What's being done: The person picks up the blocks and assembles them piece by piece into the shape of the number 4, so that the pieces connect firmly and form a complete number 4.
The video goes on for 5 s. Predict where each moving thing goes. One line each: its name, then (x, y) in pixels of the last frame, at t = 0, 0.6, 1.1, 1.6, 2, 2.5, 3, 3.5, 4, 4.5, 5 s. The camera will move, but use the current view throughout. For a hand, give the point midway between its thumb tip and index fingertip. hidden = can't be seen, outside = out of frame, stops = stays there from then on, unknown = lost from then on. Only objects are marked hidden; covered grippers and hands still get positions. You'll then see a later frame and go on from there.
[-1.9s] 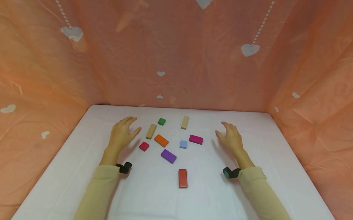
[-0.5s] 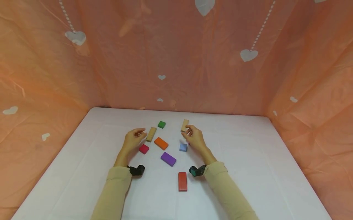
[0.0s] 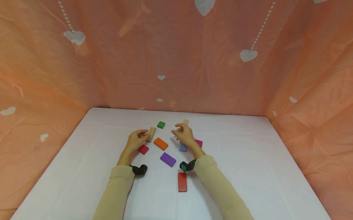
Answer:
right hand: (171, 129) (164, 127) (161, 126) (161, 125) (160, 125) (161, 125) (162, 126) (161, 125) (162, 126) (161, 127) (160, 133)

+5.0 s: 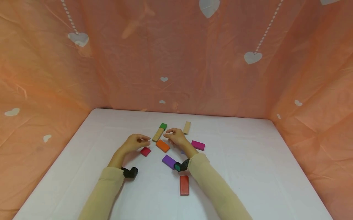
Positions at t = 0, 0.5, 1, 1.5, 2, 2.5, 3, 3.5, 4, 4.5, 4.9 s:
small red square block: (145, 152) (145, 152) (146, 151) (146, 150) (148, 149) (150, 147) (152, 145) stops
left hand: (147, 142) (145, 147) (143, 150) (143, 150) (145, 149) (147, 146) (149, 144) stops
right hand: (162, 134) (163, 140) (162, 146) (162, 147) (163, 146) (166, 145) stops

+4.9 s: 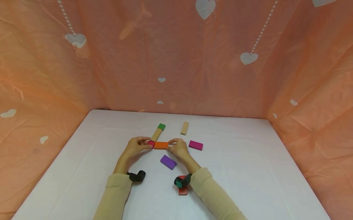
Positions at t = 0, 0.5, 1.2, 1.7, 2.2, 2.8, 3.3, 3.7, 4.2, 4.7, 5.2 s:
light blue square block: (184, 151) (184, 151) (184, 151) (184, 152) (185, 152) (183, 151) (182, 151) (181, 150) (179, 150) (179, 149) (177, 148)
right hand: (165, 146) (166, 147) (177, 148) (185, 151) (185, 151) (183, 151) (182, 151) (181, 150) (180, 149) (178, 149) (176, 148)

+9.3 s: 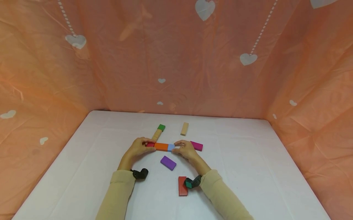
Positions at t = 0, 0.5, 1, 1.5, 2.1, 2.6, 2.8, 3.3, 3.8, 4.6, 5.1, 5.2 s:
right hand: (171, 148) (173, 149) (174, 148) (186, 146) (198, 145) (199, 147) (199, 147) (199, 147) (199, 147) (197, 147) stops

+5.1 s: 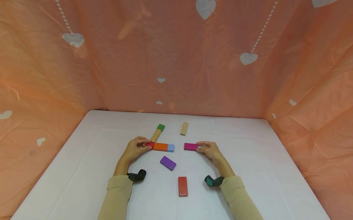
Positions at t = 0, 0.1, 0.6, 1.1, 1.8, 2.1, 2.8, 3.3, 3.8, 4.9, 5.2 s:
magenta rectangular block: (191, 147) (190, 147) (189, 147) (188, 147) (186, 148) (185, 148) (184, 148) (183, 148) stops
right hand: (194, 147) (194, 147) (193, 147) (192, 148) (190, 148) (189, 148) (188, 148) (186, 148) stops

